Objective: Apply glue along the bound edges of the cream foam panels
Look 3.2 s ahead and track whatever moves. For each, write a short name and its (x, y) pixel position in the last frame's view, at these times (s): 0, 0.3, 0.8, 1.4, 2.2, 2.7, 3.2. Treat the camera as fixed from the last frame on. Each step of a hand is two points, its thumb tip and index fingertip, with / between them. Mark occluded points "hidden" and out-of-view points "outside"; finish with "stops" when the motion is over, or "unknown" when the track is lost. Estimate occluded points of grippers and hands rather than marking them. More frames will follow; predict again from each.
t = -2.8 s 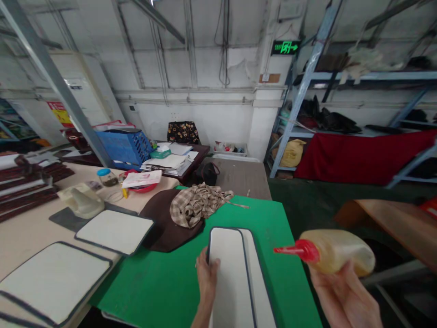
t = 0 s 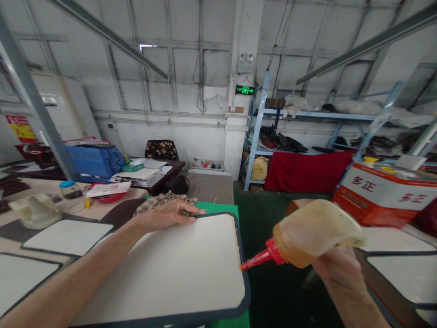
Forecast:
glue squeeze bottle with red nozzle: (313, 233) (316, 234) (323, 235) (308, 210) (244, 211) (221, 217) (220, 228)
long cream foam panel with dark binding: (171, 269) (177, 265) (182, 260) (195, 257) (159, 254) (151, 255) (158, 251)
left hand: (197, 222)/(207, 216) (196, 218)/(205, 214) (194, 214)/(201, 206) (196, 221)/(201, 215) (154, 218)/(155, 217) (148, 213)/(146, 213) (155, 207)/(151, 207)
right hand: (317, 238)/(324, 217) (317, 241)/(327, 220) (324, 239)/(339, 220) (311, 212)/(316, 208) (245, 211)/(253, 204) (222, 219)/(228, 213) (220, 230)/(229, 218)

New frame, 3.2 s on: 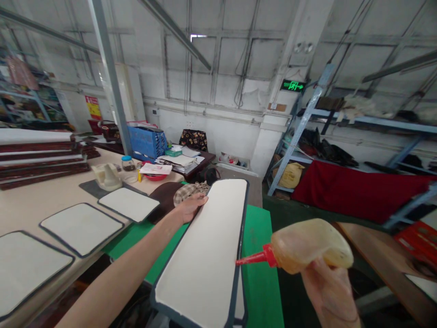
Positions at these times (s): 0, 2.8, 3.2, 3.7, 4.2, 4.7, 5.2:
glue squeeze bottle with red nozzle: (306, 246) (246, 234) (273, 235) (276, 248) (338, 223) (343, 236) (357, 248)
long cream foam panel with dark binding: (210, 241) hidden (237, 210) (220, 220) (200, 232) (198, 235) (201, 237)
right hand: (312, 251)/(315, 237) (258, 237)/(252, 232) (282, 234)/(273, 229) (293, 251)/(278, 244) (346, 226)/(348, 220) (355, 243)/(350, 233) (370, 256)/(362, 243)

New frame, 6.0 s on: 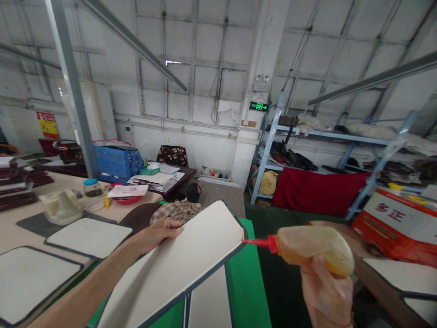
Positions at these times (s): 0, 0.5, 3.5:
glue squeeze bottle with red nozzle: (311, 248) (298, 242) (264, 225)
right hand: (315, 251)/(320, 248) (300, 243)/(306, 242) (266, 230)/(274, 223)

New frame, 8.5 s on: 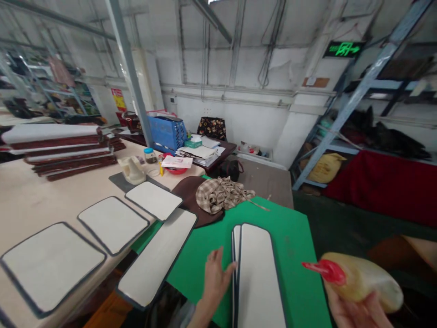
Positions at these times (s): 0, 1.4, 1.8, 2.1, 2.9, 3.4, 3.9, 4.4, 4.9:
long cream foam panel with dark binding: (259, 278) (281, 272) (328, 274) (396, 321) hidden hidden hidden hidden outside
left hand: (227, 262)/(218, 248) (274, 268)/(266, 248) (321, 253)/(317, 245) (374, 287)/(376, 280) unknown

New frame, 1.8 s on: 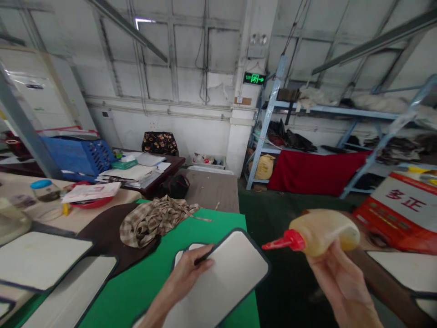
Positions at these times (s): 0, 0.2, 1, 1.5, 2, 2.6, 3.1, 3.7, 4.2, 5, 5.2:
glue squeeze bottle with red nozzle: (320, 232) (323, 215) (364, 231) (401, 246) (390, 236) (385, 246) (390, 250) (395, 254) (381, 250) (303, 261) (283, 274)
long cream foam panel with dark binding: (208, 287) outside hidden hidden hidden outside outside outside outside outside outside
left hand: (216, 262)/(221, 252) (222, 291)/(236, 278) outside outside outside/(289, 304) (263, 315)/(265, 286) (242, 298)/(246, 270) (227, 284)/(232, 255) (231, 295)/(231, 258) (145, 288)/(159, 252) (124, 283)/(143, 250)
right hand: (331, 235)/(324, 225) (339, 220)/(328, 202) unknown

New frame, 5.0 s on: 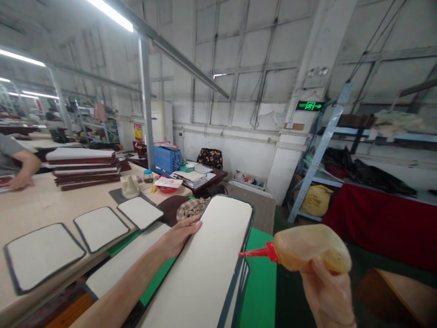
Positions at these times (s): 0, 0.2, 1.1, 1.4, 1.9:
glue squeeze bottle with red nozzle: (308, 250) (288, 248) (264, 269) (262, 277) (269, 282)
long cream foam panel with dark binding: (205, 267) (192, 260) (186, 254) (185, 251) (191, 239)
left hand: (206, 225)/(211, 216) (196, 220)/(202, 213) (192, 209)/(198, 204) (191, 206)/(196, 200) (191, 203)/(192, 199)
right hand: (312, 254)/(317, 246) (289, 251)/(293, 245) (264, 275)/(275, 266) (261, 282)/(273, 271) (269, 289)/(281, 277)

